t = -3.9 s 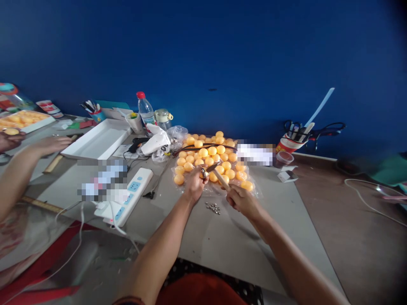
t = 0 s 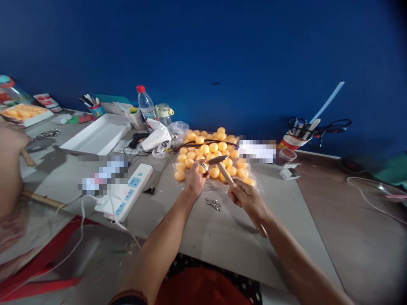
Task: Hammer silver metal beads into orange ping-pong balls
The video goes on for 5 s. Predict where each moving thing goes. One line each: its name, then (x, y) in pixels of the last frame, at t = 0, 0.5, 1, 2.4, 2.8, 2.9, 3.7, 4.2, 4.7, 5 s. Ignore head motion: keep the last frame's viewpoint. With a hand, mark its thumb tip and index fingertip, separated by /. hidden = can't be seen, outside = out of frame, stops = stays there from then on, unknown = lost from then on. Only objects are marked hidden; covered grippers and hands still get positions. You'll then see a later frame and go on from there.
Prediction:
right hand: (229, 183)/(226, 189) (230, 182)/(227, 189) (225, 187)/(231, 197) (230, 183)/(226, 188) (226, 186)/(225, 193) (227, 185)/(224, 191) (224, 183)/(220, 189) (227, 184)/(221, 188) (224, 185)/(227, 195) (231, 182)/(228, 192)

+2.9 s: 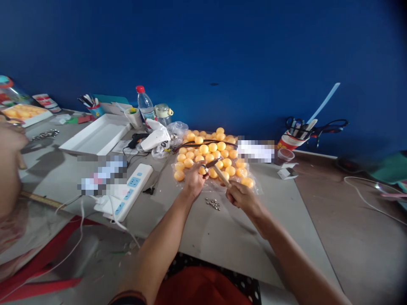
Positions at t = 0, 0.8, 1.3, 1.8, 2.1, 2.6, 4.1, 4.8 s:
left hand: (204, 161)/(204, 163) (201, 160)/(198, 162) (203, 158)/(202, 165) (203, 158)/(204, 164) (199, 157)/(204, 163) (199, 157)/(203, 163) (202, 159)/(204, 159) (197, 155)/(203, 161)
right hand: (225, 184)/(223, 191) (222, 183)/(219, 189) (226, 183)/(220, 187) (223, 184)/(226, 195) stops

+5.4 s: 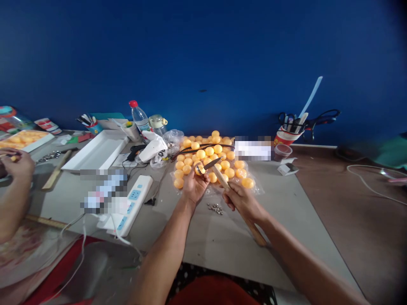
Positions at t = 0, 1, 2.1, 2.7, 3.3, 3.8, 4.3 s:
left hand: (196, 164)/(200, 164) (191, 164)/(199, 168) (191, 162)/(201, 170) (187, 163)/(197, 169) (185, 164)/(194, 169) (186, 165)/(194, 168) (185, 161)/(192, 167)
right hand: (223, 186)/(228, 198) (222, 187)/(227, 197) (223, 189)/(229, 199) (224, 189)/(227, 197) (231, 186)/(228, 178) (225, 196)/(218, 186) (229, 194)/(225, 190)

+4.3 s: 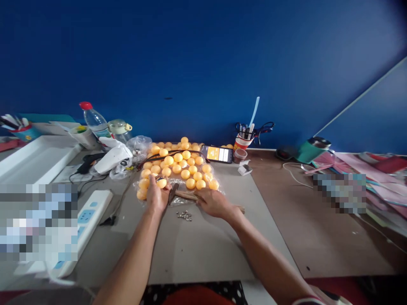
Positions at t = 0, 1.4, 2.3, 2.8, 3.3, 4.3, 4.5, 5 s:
smartphone with black cable: (218, 154) (218, 154) (210, 152) (218, 134) (215, 136) (215, 140) stops
right hand: (198, 200)/(194, 196) (206, 174)/(204, 181) (216, 160)/(209, 142) (212, 139)/(227, 125) (208, 138)/(227, 130) (210, 152)/(217, 142) (211, 154)/(215, 144) (213, 159)/(214, 148)

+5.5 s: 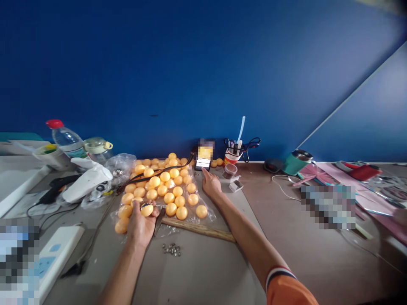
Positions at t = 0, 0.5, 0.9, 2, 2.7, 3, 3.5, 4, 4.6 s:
right hand: (205, 178)/(203, 168) (204, 178)/(201, 167) (204, 178)/(201, 167) (205, 176)/(203, 168) (205, 176)/(204, 166) (206, 176)/(206, 167) (200, 167)/(217, 159) (194, 162)/(211, 159) (196, 170)/(213, 161)

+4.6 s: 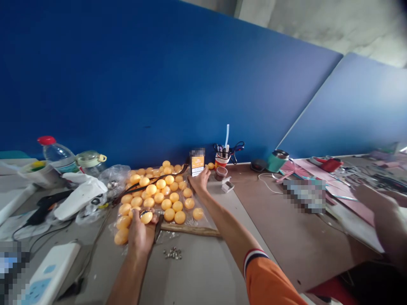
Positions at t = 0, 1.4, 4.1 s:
smartphone with black cable: (197, 163) (219, 181) (201, 162)
right hand: (190, 175)/(205, 165) (213, 199)/(225, 181) (195, 173)/(208, 167)

